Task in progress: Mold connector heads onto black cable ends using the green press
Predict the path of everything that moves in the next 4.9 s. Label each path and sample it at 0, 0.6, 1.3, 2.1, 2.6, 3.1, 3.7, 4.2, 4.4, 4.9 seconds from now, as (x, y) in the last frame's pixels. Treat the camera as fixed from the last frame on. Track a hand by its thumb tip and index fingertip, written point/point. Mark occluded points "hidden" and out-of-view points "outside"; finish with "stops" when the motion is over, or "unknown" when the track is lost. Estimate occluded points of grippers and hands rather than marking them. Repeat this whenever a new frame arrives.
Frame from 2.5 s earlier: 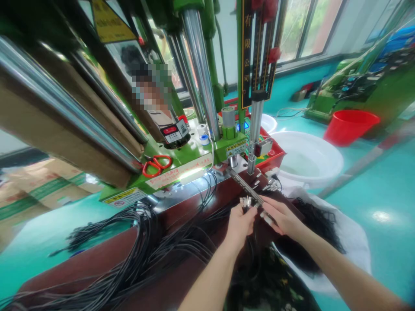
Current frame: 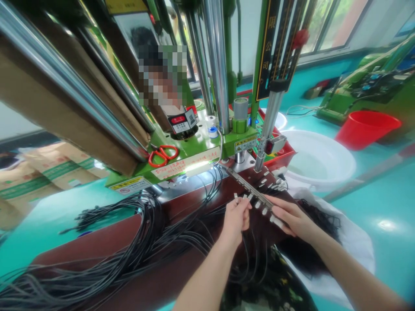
long metal jig bar: (253, 191) (252, 196) (250, 198) (250, 196) (252, 199) (218, 184) (213, 187) stops
bunch of black cables with metal plugs: (253, 242) (253, 245) (250, 246) (250, 244) (251, 243) (243, 211) (240, 209) stops
left hand: (250, 195)/(249, 207) (241, 190)/(241, 200) (246, 195)/(242, 207) (236, 190)/(233, 200) (238, 203)/(236, 205) (225, 220)/(227, 217) (219, 214)/(221, 214) stops
right hand: (272, 206)/(261, 195) (270, 209)/(258, 199) (268, 213)/(257, 201) (270, 212)/(259, 200) (272, 212)/(263, 205) (240, 182)/(237, 185) (258, 187)/(258, 191) unknown

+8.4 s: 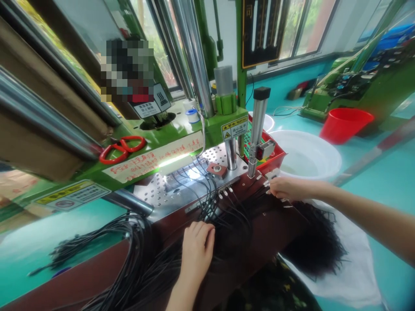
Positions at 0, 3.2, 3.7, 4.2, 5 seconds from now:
long metal jig bar: hidden hidden (182, 184) (196, 182) (210, 187)
bunch of black cables with molded heads: (208, 207) (208, 191) (200, 231) (172, 233) (141, 235)
left hand: (213, 231)/(215, 230) (203, 177)/(205, 180) (203, 232)/(207, 241) unknown

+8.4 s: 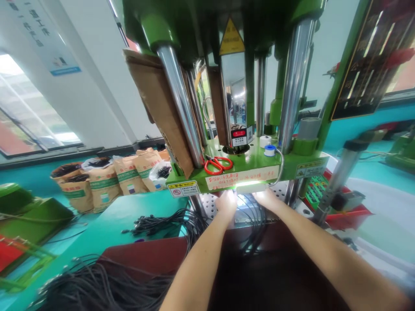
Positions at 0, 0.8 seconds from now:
left hand: (235, 194)/(234, 194) (244, 194)/(241, 193)
right hand: (253, 189)/(251, 187) (249, 193)/(244, 192)

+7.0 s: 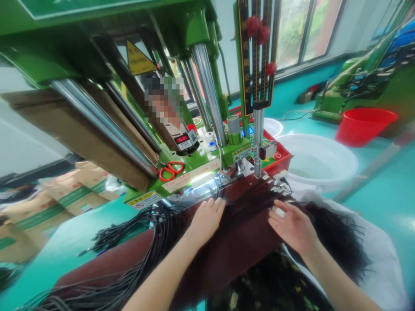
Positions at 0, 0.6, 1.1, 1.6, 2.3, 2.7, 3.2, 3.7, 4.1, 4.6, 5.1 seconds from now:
bunch of black cables with metal plugs: (240, 204) (246, 198) (262, 202) (263, 204) (267, 205) (269, 207) (266, 210) (271, 213) (272, 218) (266, 214) (281, 261)
white plug with cord: (279, 213) (278, 215) (272, 210) (269, 209) hidden hidden hidden hidden hidden (271, 208) (243, 246)
left hand: (218, 214)/(226, 202) (231, 204)/(233, 204) (267, 209)/(265, 210) (265, 209)/(266, 211) (263, 211)/(262, 213) (261, 212)/(262, 211) (268, 212)/(270, 214) (263, 216)/(265, 217) (261, 220)/(265, 220) (271, 218)/(270, 215) (282, 269)/(287, 274)
right hand: (285, 203)/(279, 201) (280, 205)/(276, 204) (277, 209)/(275, 203) (272, 208)/(272, 201) (271, 211)/(270, 202) (272, 210)/(274, 203) (274, 209)/(274, 202) (271, 212)/(269, 205) (274, 212)/(272, 210) (280, 211)/(279, 203) (265, 250)/(248, 250)

